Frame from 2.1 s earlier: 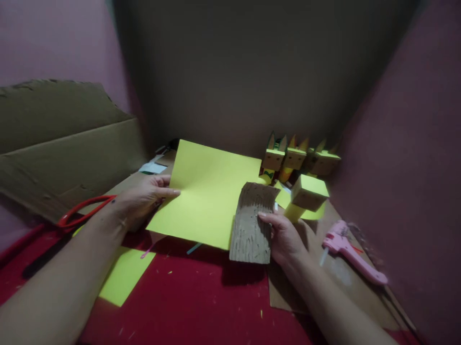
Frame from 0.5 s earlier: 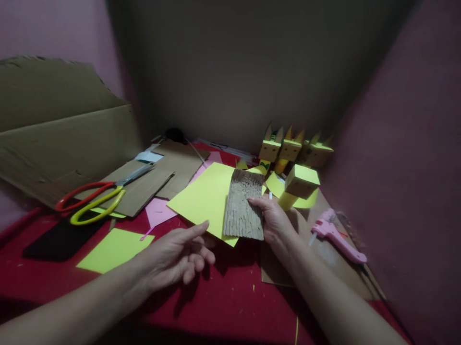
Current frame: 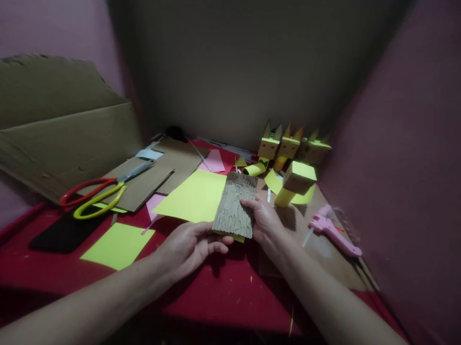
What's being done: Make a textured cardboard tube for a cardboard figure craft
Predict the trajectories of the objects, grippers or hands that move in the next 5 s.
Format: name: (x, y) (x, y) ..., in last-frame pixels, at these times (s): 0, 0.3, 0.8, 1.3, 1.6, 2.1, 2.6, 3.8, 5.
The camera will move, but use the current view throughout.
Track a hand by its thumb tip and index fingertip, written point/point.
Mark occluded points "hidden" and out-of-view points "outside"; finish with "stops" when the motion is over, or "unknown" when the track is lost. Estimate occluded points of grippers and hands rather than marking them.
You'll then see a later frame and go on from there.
large yellow paper sheet: (202, 199) (200, 203) (203, 204) (208, 204) (207, 205) (208, 205) stops
textured cardboard rectangle: (236, 205) (234, 204) (233, 205) (233, 208) (233, 209) (234, 210) (232, 210) (236, 210) (236, 217)
left hand: (219, 227)/(228, 219) (220, 238)/(230, 228) (224, 229)/(229, 226) (225, 232)/(229, 229) (224, 235)/(229, 233) (223, 239)/(227, 236) (222, 237)/(228, 236) (223, 241)/(227, 241) (231, 250)/(232, 257)
right hand: (241, 201)/(244, 192) (239, 200)/(245, 190) (237, 201)/(246, 180) (240, 200)/(249, 176) (241, 202)/(245, 178) (242, 202)/(245, 182) (241, 205)/(245, 183) (243, 204)/(250, 181) (246, 185)/(239, 189)

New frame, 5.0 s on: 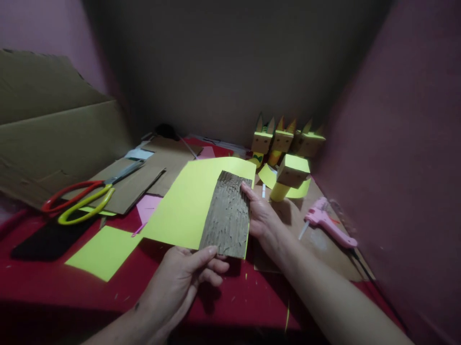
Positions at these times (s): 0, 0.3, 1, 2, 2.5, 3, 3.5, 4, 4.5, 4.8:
large yellow paper sheet: (200, 202) (200, 202) (212, 254) (205, 225) (200, 222) (199, 221) (200, 217) stops
textured cardboard rectangle: (228, 215) (226, 216) (259, 277) (237, 245) (237, 244) (238, 245) (234, 240) stops
ribbed cardboard piece: hidden hidden (226, 185) (172, 172) stops
left hand: (223, 249)/(224, 256) (219, 249)/(223, 256) (196, 184)/(199, 177) (234, 219)/(233, 209) (238, 250)/(240, 223) (239, 251)/(241, 226) (236, 245)/(237, 223) (237, 246)/(237, 222) (239, 247)/(238, 223) (232, 250)/(237, 226)
right hand: (238, 181)/(232, 186) (237, 185)/(232, 191) (259, 228)/(248, 229) (242, 207)/(238, 210) unknown

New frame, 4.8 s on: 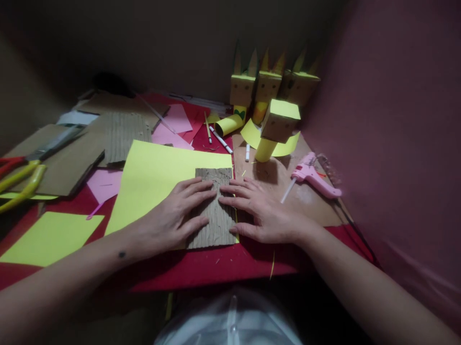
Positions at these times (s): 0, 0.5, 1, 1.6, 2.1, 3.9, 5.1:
large yellow paper sheet: (168, 187) (168, 187) (168, 187) (168, 187) (168, 187) (168, 187) (199, 203)
left hand: (212, 217)/(218, 193) (213, 227)/(218, 192) (214, 223)/(219, 193) (213, 217)/(215, 193) (211, 214)/(214, 192) (200, 177)/(210, 160) (194, 189)/(198, 178)
right hand: (229, 232)/(217, 201) (231, 232)/(220, 201) (229, 233)/(222, 208) (224, 240)/(210, 205) (225, 240)/(212, 206) (199, 217)/(201, 200) (193, 214)/(194, 183)

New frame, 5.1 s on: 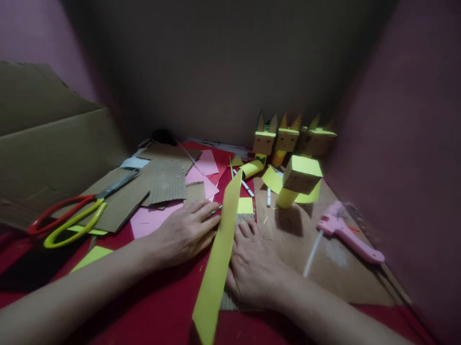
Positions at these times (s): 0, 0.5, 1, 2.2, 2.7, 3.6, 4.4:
large yellow paper sheet: (223, 249) (206, 251) (187, 252) (193, 252) stops
light blue pencil: hidden hidden hidden (174, 199) (195, 221) (210, 245) (210, 228)
right hand: (218, 263)/(220, 226) (216, 265)/(210, 230) (217, 266)/(210, 233) (213, 277)/(219, 225) (209, 297)/(220, 224) (213, 310)/(220, 223) (212, 310)/(221, 223)

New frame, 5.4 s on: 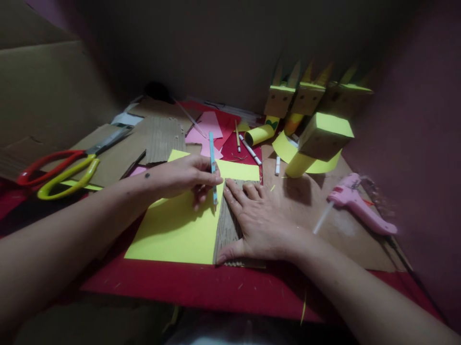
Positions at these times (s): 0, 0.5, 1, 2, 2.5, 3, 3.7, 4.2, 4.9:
textured cardboard rectangle: (241, 220) (241, 220) (241, 220) (241, 220) (241, 220) (240, 219) (240, 205) (240, 202) (238, 201)
light blue pencil: (213, 171) (216, 176) (217, 161) (218, 146) (219, 164) (223, 207) (225, 205) (225, 205) (221, 206)
left hand: (225, 183)/(217, 185) (230, 190)/(222, 188) (231, 174)/(222, 172) (229, 158)/(223, 159) (219, 179)/(215, 189) (212, 213)/(213, 214) (211, 212)/(215, 212) (212, 212)/(211, 217) (209, 211)/(223, 202)

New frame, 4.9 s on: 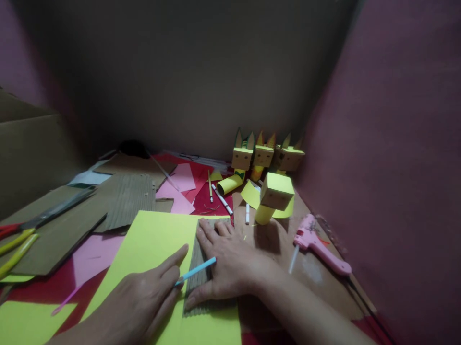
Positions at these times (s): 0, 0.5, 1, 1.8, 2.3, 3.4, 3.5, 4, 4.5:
light blue pencil: (192, 273) (192, 273) (193, 273) (196, 272) (196, 268) (181, 226) (183, 227) (191, 210) (194, 190)
left hand: (178, 285)/(195, 268) (178, 285)/(190, 270) (179, 285)/(189, 274) (178, 284)/(180, 291) (179, 282)/(184, 282) (196, 224)/(187, 246) (198, 226)/(186, 249) (203, 214)/(192, 229) (206, 193)/(198, 203)
right hand: (179, 317)/(196, 226) (180, 313)/(195, 225) (182, 310)/(195, 224) (184, 307)/(196, 223) (186, 304)/(197, 224) (187, 304)/(198, 225) (186, 304)/(197, 225) (188, 301)/(197, 224) (187, 301)/(197, 224)

